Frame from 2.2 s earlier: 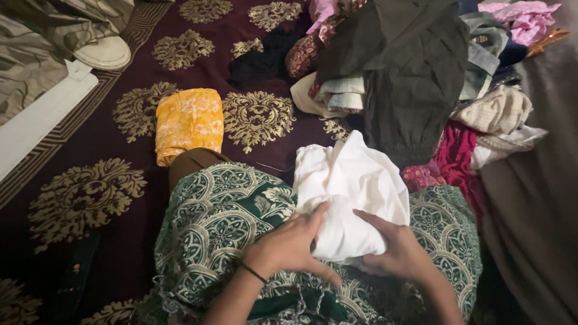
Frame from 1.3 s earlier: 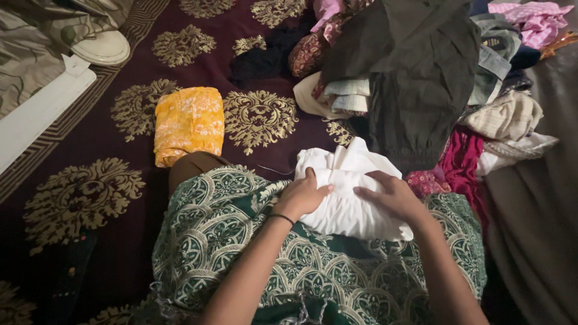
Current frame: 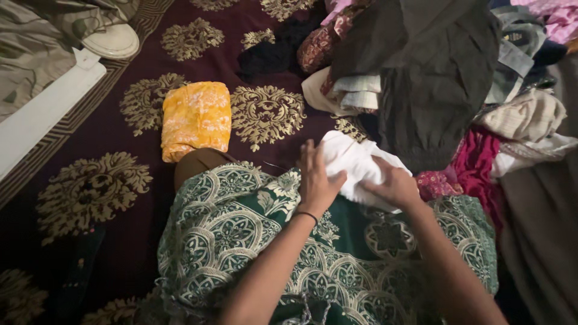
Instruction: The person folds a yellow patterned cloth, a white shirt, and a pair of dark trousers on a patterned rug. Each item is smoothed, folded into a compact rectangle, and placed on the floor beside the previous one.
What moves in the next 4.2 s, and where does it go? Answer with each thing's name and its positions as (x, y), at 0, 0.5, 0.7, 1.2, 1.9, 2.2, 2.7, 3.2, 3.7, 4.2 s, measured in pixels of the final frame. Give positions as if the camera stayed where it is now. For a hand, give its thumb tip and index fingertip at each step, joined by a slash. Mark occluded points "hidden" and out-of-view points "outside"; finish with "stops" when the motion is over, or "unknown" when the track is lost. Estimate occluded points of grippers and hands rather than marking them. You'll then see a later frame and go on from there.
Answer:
white shirt: (359, 170) (359, 162) (363, 158) (354, 161) (319, 144) (335, 140) (342, 144) (312, 145) (331, 144) (348, 150)
left hand: (345, 172)/(320, 142) (342, 161)/(321, 158) (351, 168)/(330, 152) (344, 165)/(344, 162) (320, 155)/(324, 152) (335, 159)/(338, 156) (342, 164)/(345, 160) (322, 151)/(323, 150) (338, 162)/(327, 157) (351, 171)/(342, 158)
right hand: (362, 186)/(375, 158) (384, 165)/(377, 166) (387, 167)/(377, 170) (382, 166)/(368, 165) (371, 173)/(358, 171) (371, 168)/(353, 161) (378, 168)/(358, 163) (355, 194)/(352, 201) (346, 195)/(342, 182) (366, 171)/(402, 153)

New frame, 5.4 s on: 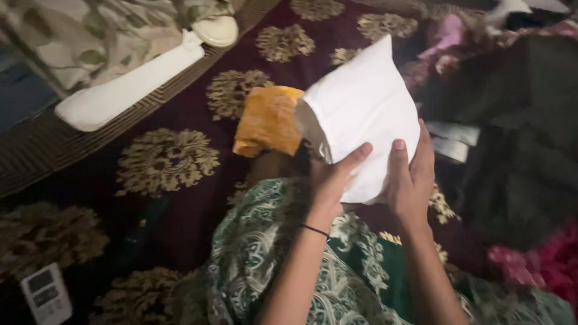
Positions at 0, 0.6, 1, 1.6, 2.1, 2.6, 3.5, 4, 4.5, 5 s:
white shirt: (363, 119) (215, 122) (189, 152) (204, 157) (204, 159) (196, 149) (196, 157) stops
dark trousers: (506, 135) (506, 135) (506, 135) (506, 135) (506, 135) (506, 135) (506, 135) (546, 122) (541, 124) (554, 115)
left hand: (368, 147)/(349, 126) (201, 139)/(192, 129) (167, 156)/(178, 156) (183, 161)/(192, 158) (187, 160)/(155, 162) (208, 157)/(166, 143) (432, 141)/(426, 109) (502, 191)/(477, 153) (499, 186)/(469, 170) (520, 178)/(493, 156)
right hand: (402, 143)/(419, 121) (229, 143)/(239, 112) (190, 170)/(218, 141) (206, 174)/(235, 144) (210, 179)/(223, 142) (215, 164)/(227, 134) (425, 148)/(448, 126) (491, 206)/(507, 203) (487, 210)/(500, 207) (502, 218)/(523, 203)

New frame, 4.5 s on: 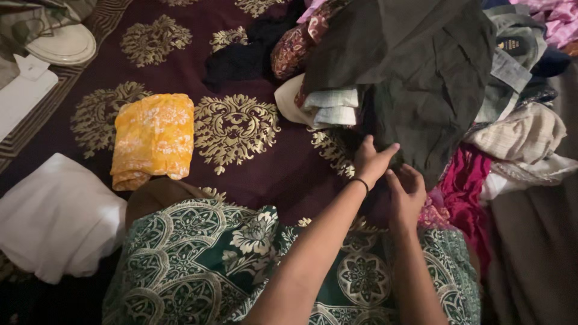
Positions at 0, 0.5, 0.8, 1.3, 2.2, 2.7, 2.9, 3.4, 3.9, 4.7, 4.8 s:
dark trousers: (414, 74) (415, 68) (407, 66) (400, 77) (413, 101) (388, 164) (379, 156) (327, 199) (319, 231) (291, 199) (289, 200)
left hand: (398, 144)/(370, 134) (404, 139)/(380, 120) (408, 181)/(446, 120) (433, 56)/(423, 30) outside outside outside outside/(388, 17) outside outside/(388, 3) outside/(401, 0)
right hand: (390, 173)/(402, 166) (401, 182)/(415, 161) (409, 166)/(417, 139) (399, 142)/(462, 112) outside/(561, 118) outside outside (444, 48)/(468, 2) (475, 40)/outside (346, 97)/(411, 3) (337, 96)/(414, 6)

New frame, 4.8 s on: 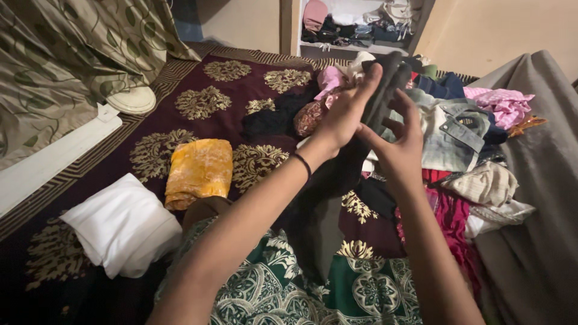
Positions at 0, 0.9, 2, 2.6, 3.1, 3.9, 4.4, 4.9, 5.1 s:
dark trousers: (330, 185) (360, 163) (375, 141) (378, 146) (365, 154) (355, 169) (351, 172) (346, 172) (346, 172)
left hand: (371, 72)/(387, 86) (339, 239)/(340, 202) (315, 180)/(314, 183) (330, 185)/(325, 155) (330, 183)/(326, 162) (316, 193)/(296, 170) (306, 185)/(318, 178) (309, 205)/(324, 170) (312, 202)/(324, 169)
right hand: (357, 129)/(393, 89) (406, 129)/(424, 112) (435, 137)/(441, 119) (432, 142)/(438, 128) (406, 155)/(453, 128) (398, 155)/(431, 126) (403, 167)/(420, 145) (401, 167)/(410, 146) (402, 170)/(410, 149)

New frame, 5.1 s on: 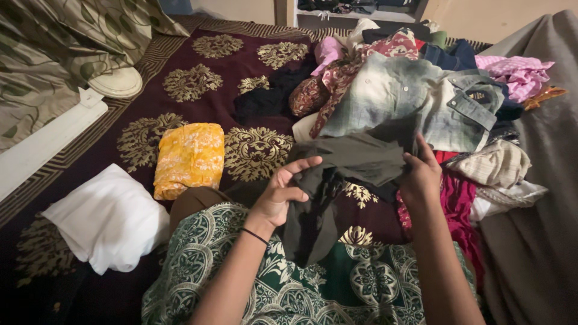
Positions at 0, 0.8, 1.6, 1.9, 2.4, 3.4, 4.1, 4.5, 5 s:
dark trousers: (343, 162) (330, 175) (324, 194) (328, 175) (335, 173) (337, 188) (337, 177) stops
left hand: (305, 198)/(319, 161) (324, 186)/(318, 146) (310, 185)/(309, 145) (329, 191)/(316, 155) (327, 185)/(302, 158) (334, 208)/(335, 182) (339, 202)/(335, 196) (330, 191)/(331, 191) (323, 185)/(322, 185)
right hand: (406, 157)/(415, 134) (341, 175)/(369, 145) (354, 188)/(361, 158) (370, 167)/(394, 142) (346, 187)/(397, 146) (365, 193)/(364, 178) (359, 188)/(363, 176) (357, 189)/(365, 177) (366, 177)/(379, 162)

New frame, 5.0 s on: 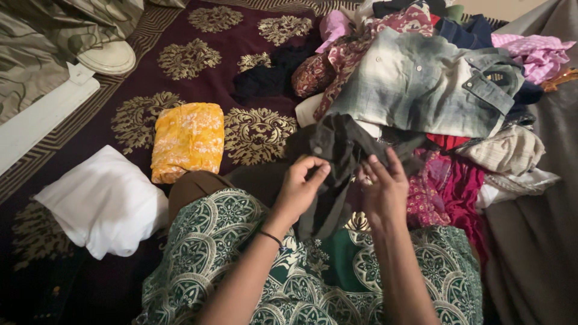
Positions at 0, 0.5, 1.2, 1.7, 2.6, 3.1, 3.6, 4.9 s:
dark trousers: (341, 162) (415, 57) outside outside outside (382, 150) (374, 176) (298, 105)
left hand: (328, 167)/(328, 167) (367, 177)/(355, 157) (361, 93)/(352, 82) (357, 51)/(333, 38) (286, 11)/(290, 0) (270, 172)/(268, 158) (326, 173)/(331, 172) (302, 133)/(304, 122)
right hand: (373, 159)/(387, 145) (452, 35)/outside outside outside outside (520, 147)/(556, 133) (461, 198)/(477, 196) (303, 139)/(299, 109)

